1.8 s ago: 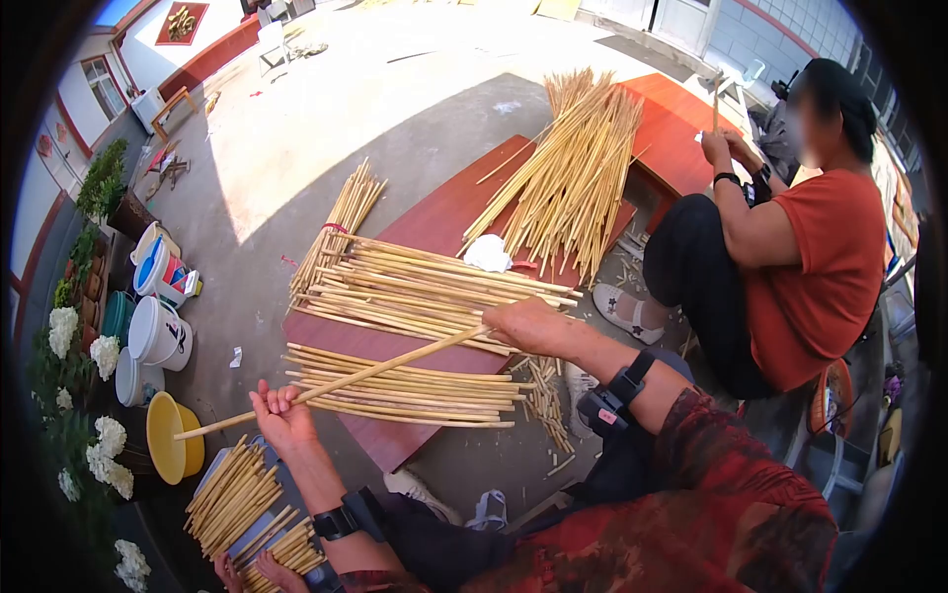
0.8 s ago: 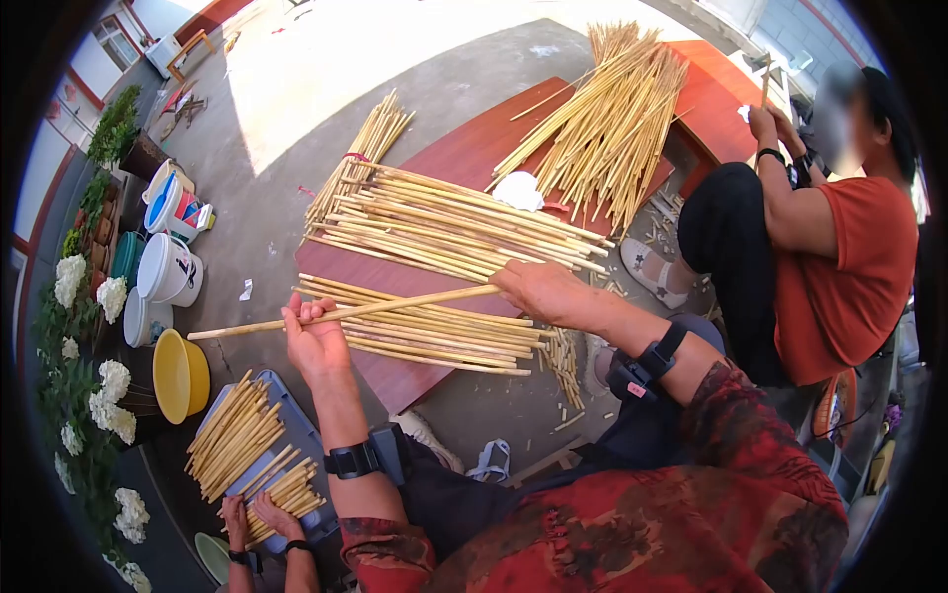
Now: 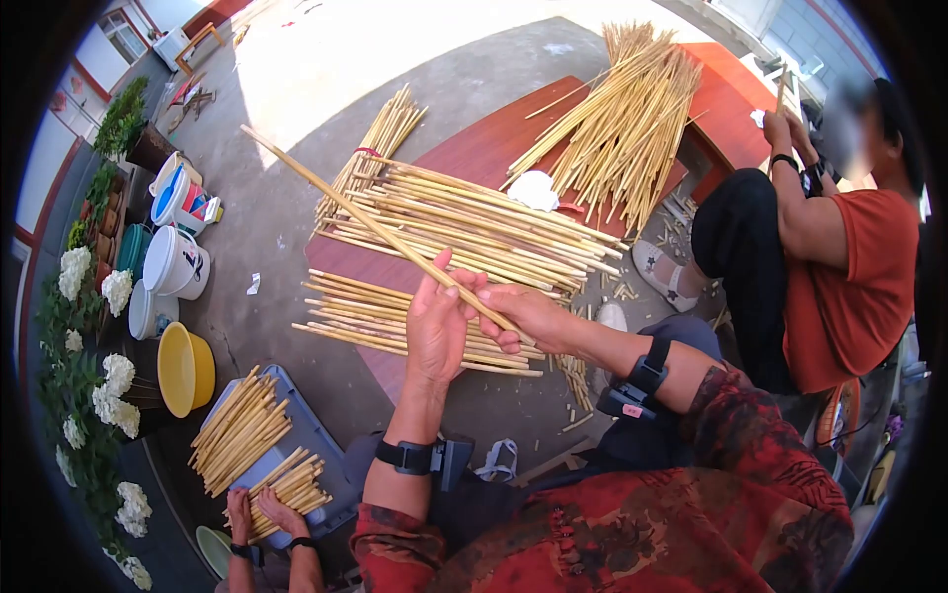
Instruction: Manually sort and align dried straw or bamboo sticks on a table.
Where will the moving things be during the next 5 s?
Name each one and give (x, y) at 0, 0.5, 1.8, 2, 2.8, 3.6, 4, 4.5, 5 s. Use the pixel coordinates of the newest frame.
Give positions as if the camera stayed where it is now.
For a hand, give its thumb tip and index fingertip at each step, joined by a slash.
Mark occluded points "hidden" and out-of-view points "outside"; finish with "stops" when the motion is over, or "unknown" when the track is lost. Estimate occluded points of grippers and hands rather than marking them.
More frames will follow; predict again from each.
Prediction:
long dried straw stick: (397, 243) (358, 256) (343, 331) (353, 315) (366, 277) (397, 277) (371, 291) (400, 310) (381, 305)
left hand: (456, 283)/(449, 254) (391, 283)/(392, 262) (288, 316)/(303, 302) (334, 304)/(347, 283) (370, 286)/(378, 267) (413, 292)/(419, 275) (385, 298)/(394, 283) (363, 296)/(366, 276) (357, 299)/(365, 279)
right hand: (484, 293)/(476, 320) (475, 335)/(485, 337) (486, 350)/(495, 339) (480, 352)/(484, 340) (466, 334)/(471, 341) (473, 322)/(469, 341) (465, 335)/(477, 340) (481, 343)/(473, 366) (475, 352)/(487, 360)

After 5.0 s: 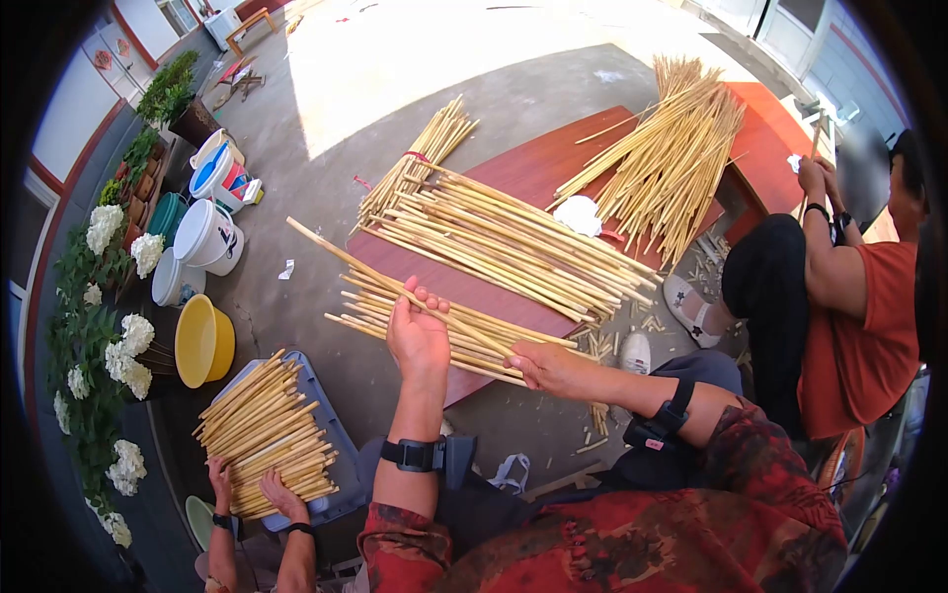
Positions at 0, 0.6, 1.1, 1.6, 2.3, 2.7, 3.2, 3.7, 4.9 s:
long dried straw stick: (425, 307) (416, 334) (434, 315) (418, 311) (460, 314) hidden hidden hidden hidden
long dried straw stick: hidden hidden hidden hidden (448, 268) (448, 268) (448, 268) (445, 267) (442, 310)
left hand: (401, 298)/(410, 279) (339, 294)/(353, 285) (371, 285)/(390, 277) (349, 301)/(363, 296) (382, 304)/(392, 298) (386, 302)/(396, 296) (402, 307)/(413, 301) (416, 307)/(427, 301) (313, 292)/(326, 285)
right hand: (511, 362)/(521, 372) (531, 369)/(542, 358) (500, 353)/(508, 340) (538, 334)/(535, 326) (558, 336)/(555, 332) (550, 337)/(544, 334) (547, 311)/(545, 305) (547, 303)/(545, 299) (563, 321)/(564, 312)

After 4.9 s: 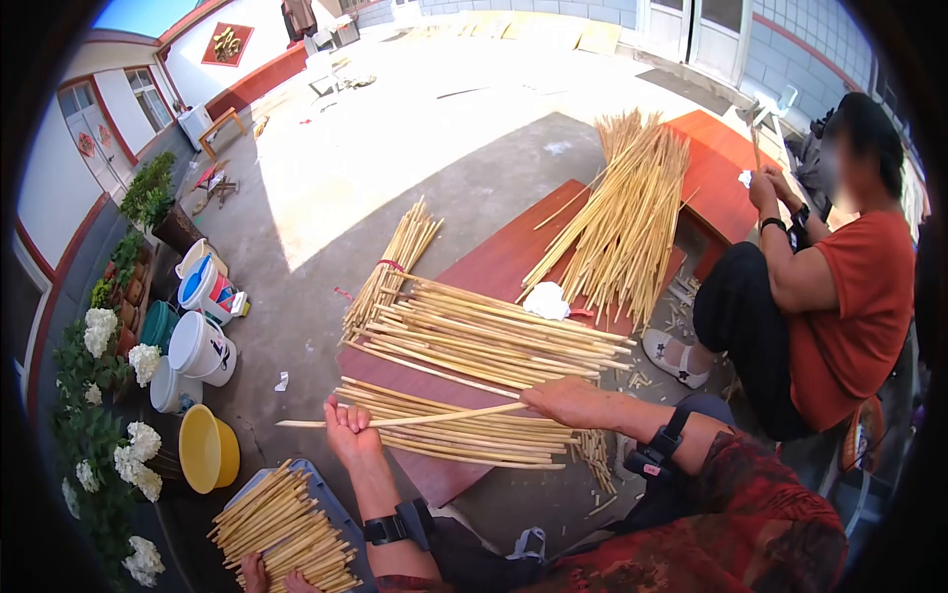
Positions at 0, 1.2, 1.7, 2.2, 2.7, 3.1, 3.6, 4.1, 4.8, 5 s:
long dried straw stick: (430, 418) (401, 425) (396, 418) (449, 408) (465, 422) (457, 413) (470, 417) (459, 415) (413, 435) (402, 437)
left hand: (312, 409)/(323, 401) (334, 396)/(347, 387) (366, 388)/(381, 377) (402, 380)/(423, 373) (322, 404)/(338, 393) (446, 387)/(460, 382) (321, 408)/(332, 398) (421, 390)/(437, 383) (328, 413)/(345, 401) (334, 411)/(351, 400)
right hand: (542, 407)/(542, 399) (525, 427)/(528, 416) (542, 445)/(516, 417) (501, 430)/(505, 423) (528, 430)/(529, 420) (504, 423)/(508, 414) (534, 419)/(539, 411) (504, 435)/(507, 422) (529, 430)/(529, 424) (544, 407)/(542, 407)

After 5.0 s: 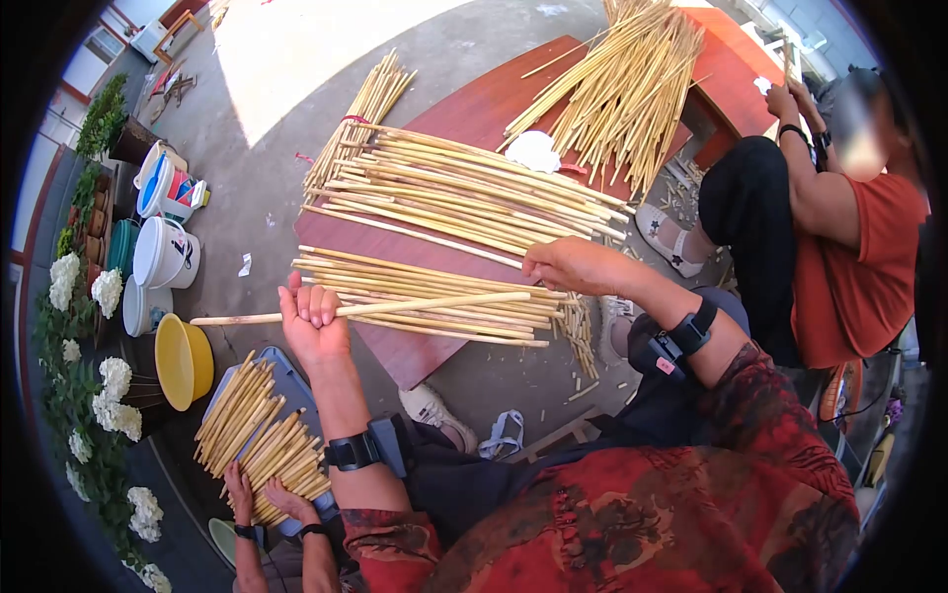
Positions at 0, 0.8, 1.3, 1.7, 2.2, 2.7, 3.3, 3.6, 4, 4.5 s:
long dried straw stick: (363, 310) (379, 294) (368, 285) (371, 299) (387, 283) (417, 274) (393, 309) (391, 302) (392, 284) (412, 317)
left hand: (281, 287)/(299, 271) (285, 282)/(297, 263) (313, 278)/(317, 255) (282, 288)/(287, 264) (302, 274)/(307, 251) (380, 258)/(388, 240) (263, 290)/(275, 272) (303, 281)/(311, 257) (347, 261)/(361, 249) (243, 315)/(255, 299)
right hand: (532, 271)/(530, 271) (510, 302)/(502, 291) (502, 316)/(493, 309) (498, 325)/(489, 303) (495, 317)/(485, 295) (504, 300)/(493, 285) (505, 326)/(491, 317) (489, 326)/(485, 318) (483, 315)/(478, 298) (530, 310)/(516, 292)

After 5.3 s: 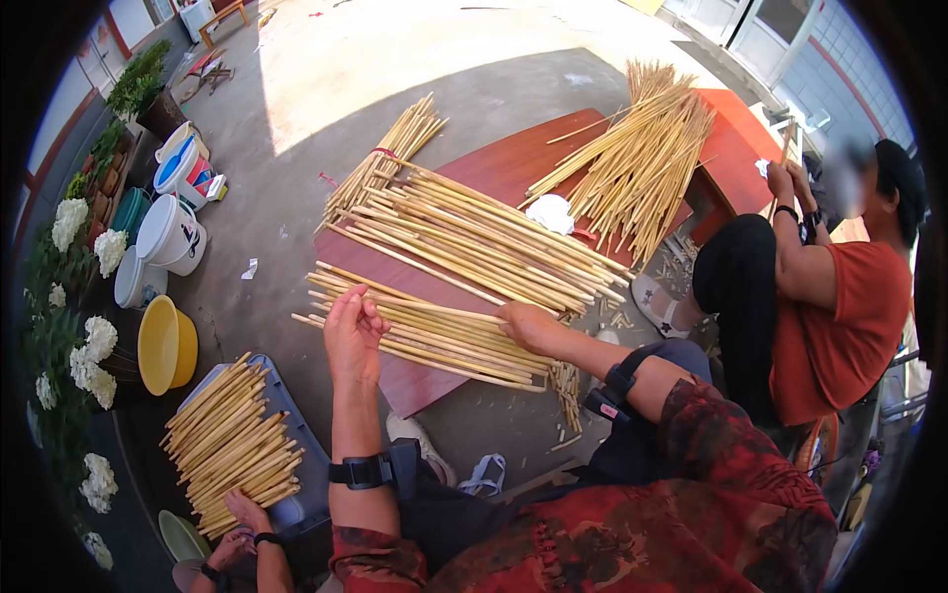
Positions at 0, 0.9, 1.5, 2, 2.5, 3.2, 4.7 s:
long pale straw stick: (421, 265) (421, 265) (426, 266) (425, 229) (400, 295) (408, 319) (445, 305)
left hand: (357, 295)/(367, 285) (374, 298)/(385, 290) (404, 303)/(414, 297) (440, 284)/(447, 276) (392, 278)/(409, 275) (326, 279)/(343, 269) (398, 269)/(422, 268)
right hand: (505, 327)/(502, 320) (514, 316)/(512, 311) (519, 307)/(519, 301) (515, 297)/(520, 287) (488, 355)/(498, 345) (534, 350)/(539, 349) (496, 333)/(498, 318)

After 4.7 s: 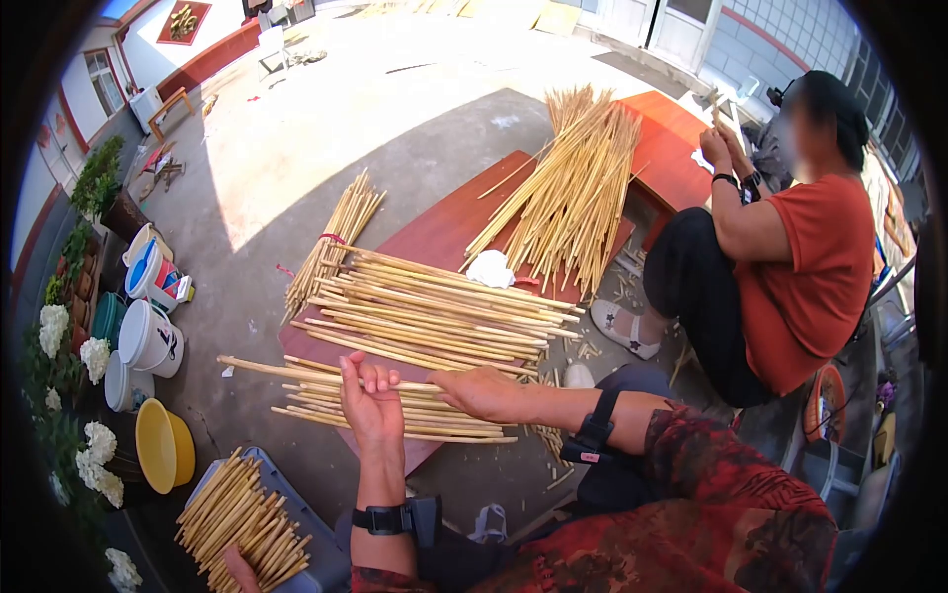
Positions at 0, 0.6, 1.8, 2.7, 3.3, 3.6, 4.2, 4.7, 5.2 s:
long pale straw stick: (393, 385) (350, 401) (377, 385) (415, 398) (401, 395) (395, 395) (363, 406) (362, 392) (345, 381)
left hand: (341, 363)/(362, 358) (273, 389)/(287, 382) (361, 360)/(373, 354) (252, 403)/(262, 391) (382, 367)/(398, 363) (321, 374)/(337, 367) (251, 404)/(266, 387) (345, 372)/(360, 364) (358, 361)/(373, 356)
right hand: (442, 403)/(443, 389) (473, 393)/(475, 383) (460, 398)/(458, 385) (496, 387)/(499, 378) (443, 408)/(447, 395) (454, 397)/(460, 388) (492, 388)/(493, 379) (459, 406)/(464, 395) (448, 407)/(454, 395)

